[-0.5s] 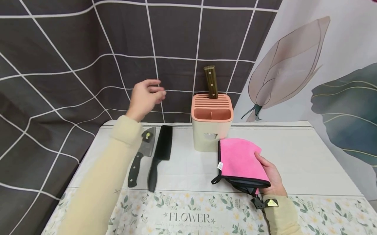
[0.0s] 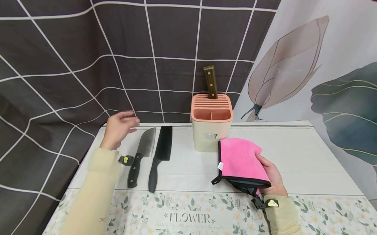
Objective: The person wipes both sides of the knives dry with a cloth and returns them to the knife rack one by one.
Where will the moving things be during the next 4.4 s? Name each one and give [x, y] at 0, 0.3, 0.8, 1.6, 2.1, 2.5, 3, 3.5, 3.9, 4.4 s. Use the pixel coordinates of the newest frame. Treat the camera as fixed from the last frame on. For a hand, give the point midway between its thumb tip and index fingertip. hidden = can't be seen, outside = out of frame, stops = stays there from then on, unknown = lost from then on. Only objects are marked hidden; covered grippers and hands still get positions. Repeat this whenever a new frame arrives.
steel knife with black riveted handle: [141, 155] [141, 155] [141, 155] [141, 154] [139, 153] [137, 150] [136, 148] [138, 145] [148, 154] [159, 162]
left hand: [136, 116] [130, 136] [128, 161] [136, 174] [134, 171] [131, 167] [126, 162] [126, 159] [129, 165] [138, 171]

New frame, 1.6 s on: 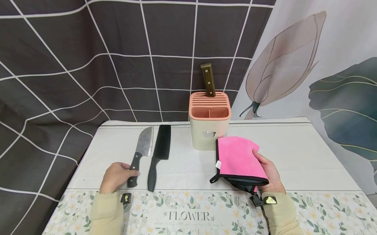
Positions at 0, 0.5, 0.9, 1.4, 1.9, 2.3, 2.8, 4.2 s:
steel knife with black riveted handle: [139, 153] [138, 152] [135, 150] [134, 147] [136, 144] [146, 153] [157, 161] [192, 163]
pink cloth with black trim: [239, 161] [239, 161] [239, 161] [239, 161] [239, 161] [240, 159] [239, 157] [215, 153]
left hand: [135, 173] [133, 171] [129, 166] [125, 161] [124, 159] [128, 165] [136, 171] [172, 168]
right hand: [253, 151] [254, 151] [254, 151] [254, 151] [254, 151] [255, 150] [253, 150] [222, 156]

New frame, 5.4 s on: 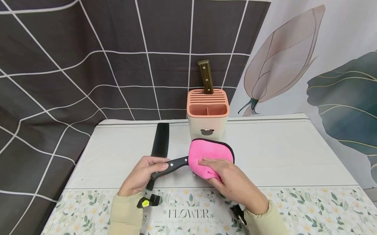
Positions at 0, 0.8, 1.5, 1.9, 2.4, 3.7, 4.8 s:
pink cloth with black trim: [209, 157] [224, 152] [225, 151] [209, 153] [203, 160] [211, 156] [243, 157]
right hand: [205, 170] [221, 163] [236, 149] [220, 157] [203, 170] [209, 167] [251, 153]

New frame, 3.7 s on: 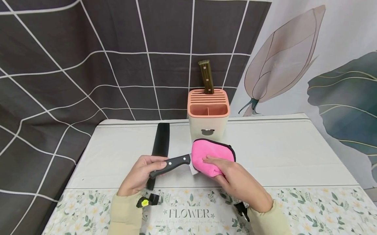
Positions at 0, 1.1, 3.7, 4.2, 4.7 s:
pink cloth with black trim: [212, 156] [244, 157] hidden hidden [229, 165]
right hand: [210, 167] [251, 153] unknown

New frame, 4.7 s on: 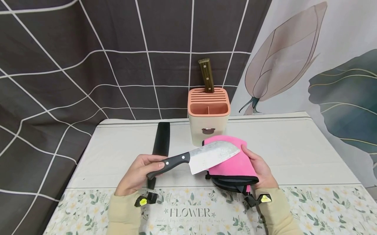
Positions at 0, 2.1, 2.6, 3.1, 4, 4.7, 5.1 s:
steel knife with black riveted handle: [191, 157] [195, 160] [193, 157] [190, 156] [180, 150] [169, 143] [153, 133]
pink cloth with black trim: [230, 164] hidden hidden [222, 168] [230, 161] stops
left hand: [169, 163] [172, 164] [170, 163] [166, 163] [155, 152] [139, 141] [122, 120]

